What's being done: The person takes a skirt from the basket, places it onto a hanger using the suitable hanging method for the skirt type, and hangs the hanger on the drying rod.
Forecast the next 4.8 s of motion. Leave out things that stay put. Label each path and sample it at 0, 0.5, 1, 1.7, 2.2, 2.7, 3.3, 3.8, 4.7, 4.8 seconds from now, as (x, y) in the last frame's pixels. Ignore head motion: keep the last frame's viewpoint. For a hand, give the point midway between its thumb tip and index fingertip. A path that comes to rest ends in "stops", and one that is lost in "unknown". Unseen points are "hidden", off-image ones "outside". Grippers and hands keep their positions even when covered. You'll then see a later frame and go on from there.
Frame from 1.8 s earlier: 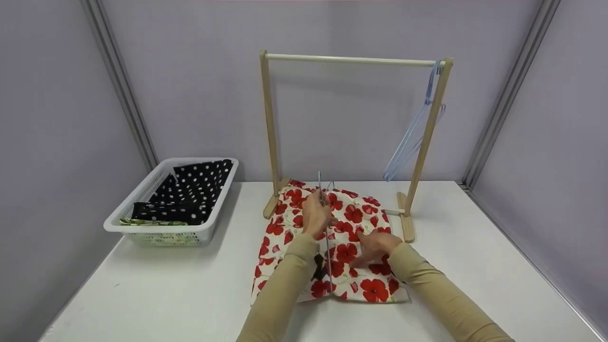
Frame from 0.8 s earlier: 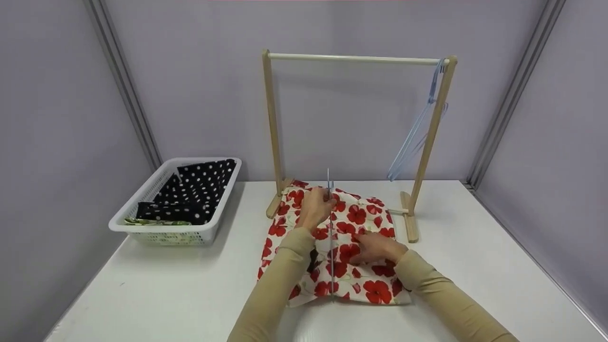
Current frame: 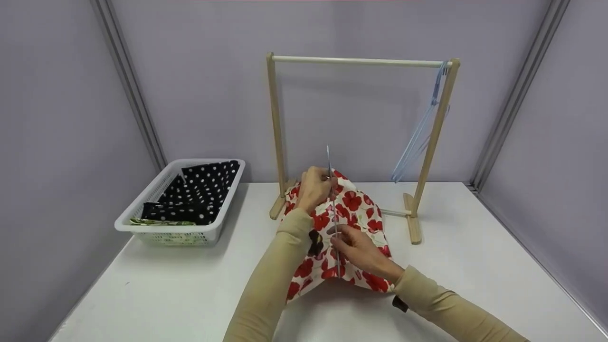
white skirt with red flowers: (338, 233) (338, 232) (337, 210) (354, 183) (360, 175) (377, 164) (395, 174) (398, 186) (403, 180) (403, 180)
light blue wire hanger: (333, 204) (340, 199) (348, 170) (362, 145) (367, 139) (383, 121) (404, 118) (417, 126) (425, 127) (424, 127)
left hand: (336, 182) (335, 174) (342, 199) (366, 220) (355, 222) (359, 217) (367, 212) (375, 213) (384, 222) (384, 221)
right hand: (328, 237) (334, 229) (345, 200) (352, 164) (357, 159) (367, 144) (385, 135) (400, 140) (412, 136) (414, 135)

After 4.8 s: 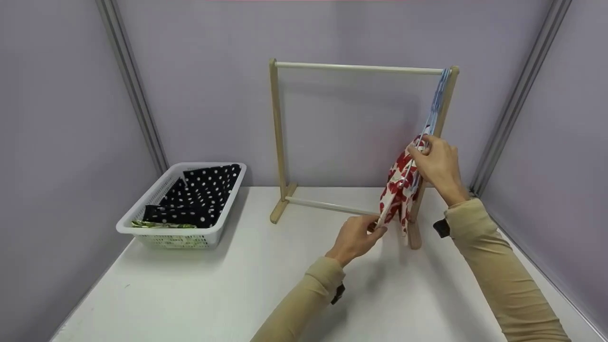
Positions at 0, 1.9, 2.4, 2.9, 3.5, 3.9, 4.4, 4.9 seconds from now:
left hand: (385, 226) (304, 218) (286, 220) (268, 219) (215, 210) (201, 211) (194, 211) (185, 203)
right hand: (414, 141) (413, 232) unknown

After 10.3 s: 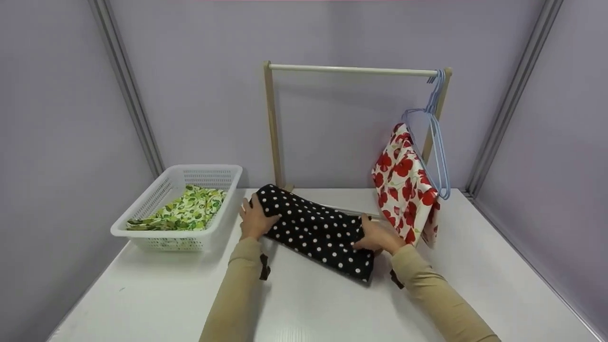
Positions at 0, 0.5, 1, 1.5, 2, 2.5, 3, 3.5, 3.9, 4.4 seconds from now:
black polka dot skirt: (315, 233) (318, 223) (329, 198) (344, 204) (335, 213) (334, 218) (331, 227) (333, 245) (330, 249) (330, 243)
left hand: (266, 206) (258, 228) (270, 202) (284, 198) (275, 209) (274, 222) (270, 221) (267, 231) (274, 243) (278, 224)
right hand: (357, 227) (370, 206) (393, 202) (411, 212) (394, 207) (391, 210) (376, 219) (376, 213) (378, 207) (386, 204)

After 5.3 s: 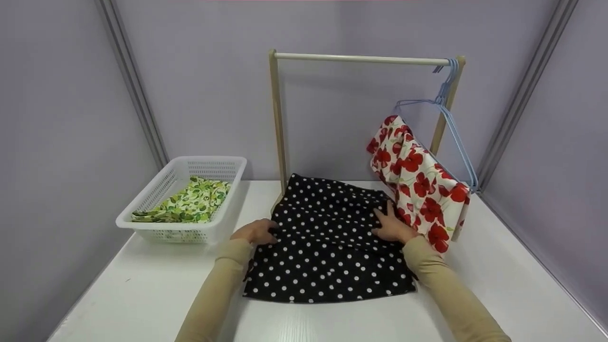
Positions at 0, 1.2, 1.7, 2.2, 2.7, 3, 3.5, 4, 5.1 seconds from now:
left hand: (276, 233) (285, 223) (276, 238) (281, 238) (287, 248) (290, 252) (292, 262) (292, 267) (292, 269)
right hand: (374, 217) (388, 225) (369, 229) (356, 239) (353, 245) unknown

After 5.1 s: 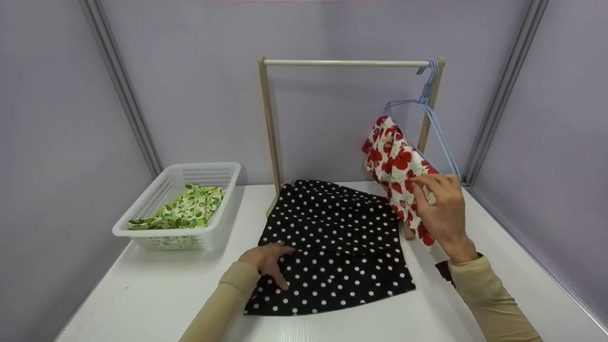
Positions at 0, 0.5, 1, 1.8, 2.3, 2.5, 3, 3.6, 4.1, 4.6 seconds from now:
light blue wire hanger: hidden (430, 127) (429, 128) (433, 124) (434, 118) (434, 122) (436, 136) (440, 147) (451, 156) (457, 167)
right hand: (413, 182) (442, 150) (441, 143) (439, 141) (442, 139) (442, 142) (442, 159) (443, 157) (456, 166) (461, 166)

